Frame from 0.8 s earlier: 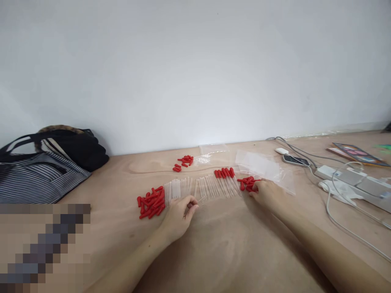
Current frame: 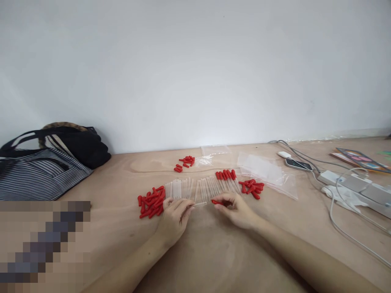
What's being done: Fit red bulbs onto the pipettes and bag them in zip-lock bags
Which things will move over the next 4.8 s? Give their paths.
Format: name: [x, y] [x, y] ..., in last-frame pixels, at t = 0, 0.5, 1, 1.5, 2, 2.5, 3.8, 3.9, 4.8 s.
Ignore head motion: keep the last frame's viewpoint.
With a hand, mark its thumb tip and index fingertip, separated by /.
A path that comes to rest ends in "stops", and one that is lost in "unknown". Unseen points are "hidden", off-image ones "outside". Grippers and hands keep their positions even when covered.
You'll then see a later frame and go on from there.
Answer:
clear pipette tube: [198, 204] [199, 207] [201, 209] [202, 209] [203, 210] [203, 210] [204, 210] stops
red rubber bulb: [216, 202] [213, 206] [214, 208] [214, 206] [217, 208] [215, 206] [219, 206] stops
left hand: [192, 206]/[195, 208] [192, 208]/[198, 208] [191, 210]/[200, 210] [195, 213]/[202, 212] [192, 213]/[202, 212] [196, 213]/[203, 214] [199, 213]/[205, 212] [200, 213]/[205, 214] [202, 214]/[207, 214]
right hand: [217, 205]/[212, 202] [210, 210]/[208, 209] [213, 209]/[210, 209] [216, 209]/[209, 207] [215, 210]/[211, 209] [217, 209]/[212, 207] [211, 214]/[213, 208] stops

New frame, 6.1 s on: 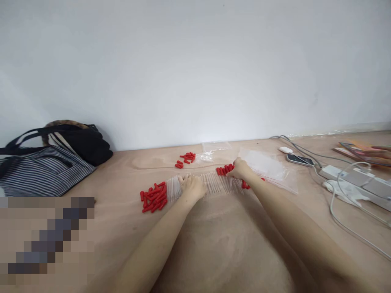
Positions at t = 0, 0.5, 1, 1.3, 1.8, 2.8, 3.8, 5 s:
clear pipette tube: hidden [198, 185] [193, 219] [195, 198] [199, 201] [201, 206] [203, 207] [205, 206]
red rubber bulb: hidden hidden [251, 184] [254, 178] [212, 197] [215, 203] [218, 204] [216, 195]
left hand: [204, 184]/[199, 186] [201, 184]/[198, 190] [201, 208]/[197, 214] [197, 203]/[195, 205] [194, 204]/[197, 205] [195, 208]/[201, 211] [199, 209]/[204, 211] [205, 212]/[206, 208]
right hand: [228, 176]/[234, 166] [244, 176]/[244, 176] [251, 186]/[248, 189] [249, 183]/[247, 185] [210, 202]/[209, 198] [211, 207]/[208, 204] [213, 211]/[210, 206] [208, 204]/[207, 204]

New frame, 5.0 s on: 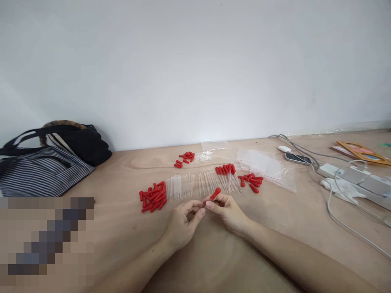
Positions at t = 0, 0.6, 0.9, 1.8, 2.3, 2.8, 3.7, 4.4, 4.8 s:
clear pipette tube: [204, 205] [235, 183] [235, 184] [233, 192] [233, 192] [233, 189] [227, 184] hidden hidden
red rubber bulb: [215, 194] [238, 164] [241, 165] hidden hidden hidden [224, 165] hidden hidden
clear pipette tube: hidden hidden hidden [198, 180] [199, 196] [196, 197] [196, 199] stops
red rubber bulb: hidden hidden hidden [253, 185] [235, 187] [240, 183] hidden hidden hidden
left hand: [204, 211]/[205, 207] [196, 207]/[196, 211] [197, 196]/[196, 197] [197, 180]/[196, 184] [192, 200]/[195, 201] [191, 203]/[194, 204] [191, 204]/[194, 206] stops
right hand: [207, 203]/[206, 203] [227, 173]/[237, 165] [231, 172]/[239, 167] [254, 189]/[259, 195] [235, 191]/[233, 189] [234, 184]/[240, 191] [226, 174]/[229, 179] [216, 176]/[219, 178] [226, 175]/[231, 176]

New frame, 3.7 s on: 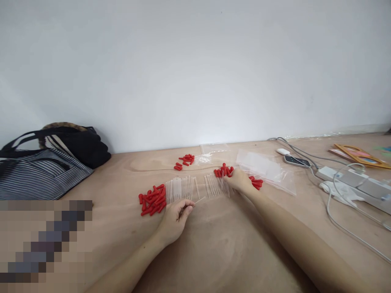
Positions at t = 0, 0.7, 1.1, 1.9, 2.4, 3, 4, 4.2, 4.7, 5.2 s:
clear pipette tube: [196, 202] [197, 203] [196, 204] [197, 203] [197, 204] [199, 203] [204, 209] stops
red rubber bulb: hidden hidden hidden hidden hidden [223, 201] [219, 206] [218, 207] [216, 211] [221, 208]
left hand: [191, 207]/[194, 209] [192, 208]/[194, 210] [192, 208]/[194, 210] [192, 209]/[194, 210] [192, 209]/[195, 210] [192, 208]/[194, 208] [192, 211]/[201, 210] [192, 211]/[201, 211] [190, 214]/[201, 212] [195, 215]/[206, 213]
right hand: [226, 177]/[229, 182] [216, 179]/[219, 180] [226, 178]/[231, 179] [220, 181]/[223, 183] [216, 182]/[222, 184] [221, 203]/[216, 197] [215, 210]/[215, 209] [216, 210]/[215, 208] [216, 212]/[215, 214] [214, 213]/[214, 212]

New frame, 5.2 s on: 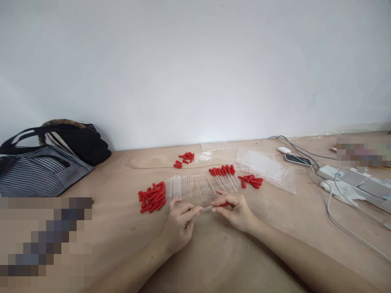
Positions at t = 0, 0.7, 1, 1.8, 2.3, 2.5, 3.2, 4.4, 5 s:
clear pipette tube: [204, 209] [207, 205] [209, 207] [222, 188] [220, 186] hidden hidden hidden hidden
red rubber bulb: [220, 206] [220, 194] [220, 195] [220, 172] [215, 171] hidden hidden hidden hidden
red rubber bulb: hidden hidden hidden hidden hidden hidden [245, 184] [216, 200] [219, 201]
left hand: [194, 213]/[205, 211] [201, 214]/[208, 217] [201, 215]/[209, 214] [201, 215]/[203, 214] [196, 208]/[198, 210] [199, 193]/[200, 193] [213, 179]/[205, 178] [194, 204]/[197, 208] [190, 207]/[204, 203]
right hand: [213, 211]/[213, 210] [210, 209]/[208, 208] [213, 200]/[214, 204] [213, 180]/[222, 184] [207, 177]/[216, 178] [215, 175]/[222, 181] [245, 182]/[248, 189] [213, 205]/[212, 200] [215, 206]/[213, 202]

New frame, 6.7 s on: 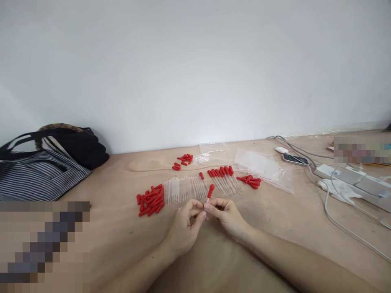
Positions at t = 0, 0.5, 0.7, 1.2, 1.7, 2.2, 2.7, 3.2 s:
clear pipette tube: [206, 205] [210, 186] [210, 186] [214, 185] stops
red rubber bulb: [211, 191] [206, 173] stops
clear pipette tube: hidden hidden hidden hidden [193, 203] [189, 202] [199, 206] [200, 209]
red rubber bulb: hidden hidden hidden hidden [256, 179] [250, 175] [213, 202] [215, 206]
left hand: [205, 212]/[206, 211] [202, 184]/[201, 184] [204, 182]/[201, 183] [207, 179]/[203, 181] [197, 193]/[195, 206] [192, 202]/[194, 203] [195, 209]/[200, 211] [195, 212]/[202, 211]
right hand: [206, 204]/[206, 210] [209, 181]/[213, 180] [209, 181]/[213, 180] [247, 176]/[250, 178] [252, 183]/[253, 181] [249, 177]/[250, 178] [210, 207]/[209, 204] [210, 211]/[210, 207]

